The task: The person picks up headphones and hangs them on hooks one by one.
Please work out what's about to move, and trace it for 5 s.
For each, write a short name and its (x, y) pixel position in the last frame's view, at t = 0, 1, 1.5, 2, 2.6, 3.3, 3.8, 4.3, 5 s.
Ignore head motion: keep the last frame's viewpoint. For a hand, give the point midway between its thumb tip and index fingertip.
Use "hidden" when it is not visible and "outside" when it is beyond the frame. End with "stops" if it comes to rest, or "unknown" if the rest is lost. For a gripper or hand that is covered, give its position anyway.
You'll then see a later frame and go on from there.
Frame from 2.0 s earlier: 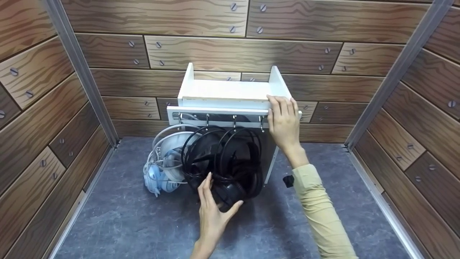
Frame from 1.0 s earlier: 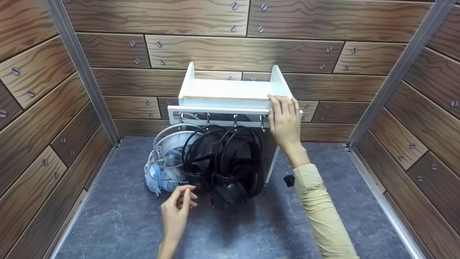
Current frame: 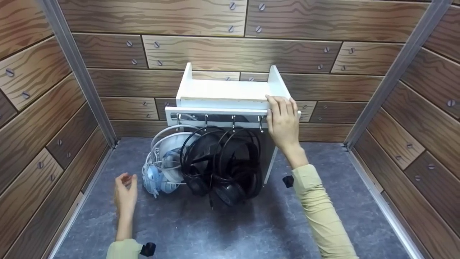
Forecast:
light blue headphones: (160, 176) (160, 176) (159, 178) (157, 185) (155, 190) (154, 193) (149, 197) (137, 204) (123, 208)
left hand: (140, 177) (155, 176) (155, 180) (150, 188) (148, 194) (152, 196) (149, 207) (138, 217) (127, 225)

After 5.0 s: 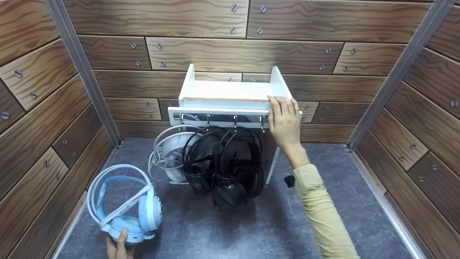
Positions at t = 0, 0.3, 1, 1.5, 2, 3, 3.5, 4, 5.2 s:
light blue headphones: (126, 206) (127, 205) (149, 195) (170, 189) (197, 178) (249, 176) (267, 175) (276, 170) hidden
left hand: (130, 223) (132, 224) (146, 216) (162, 207) (185, 197) (235, 192) (255, 188) (270, 185) unknown
right hand: (275, 107) (275, 107) (275, 107) (282, 109) (293, 109) stops

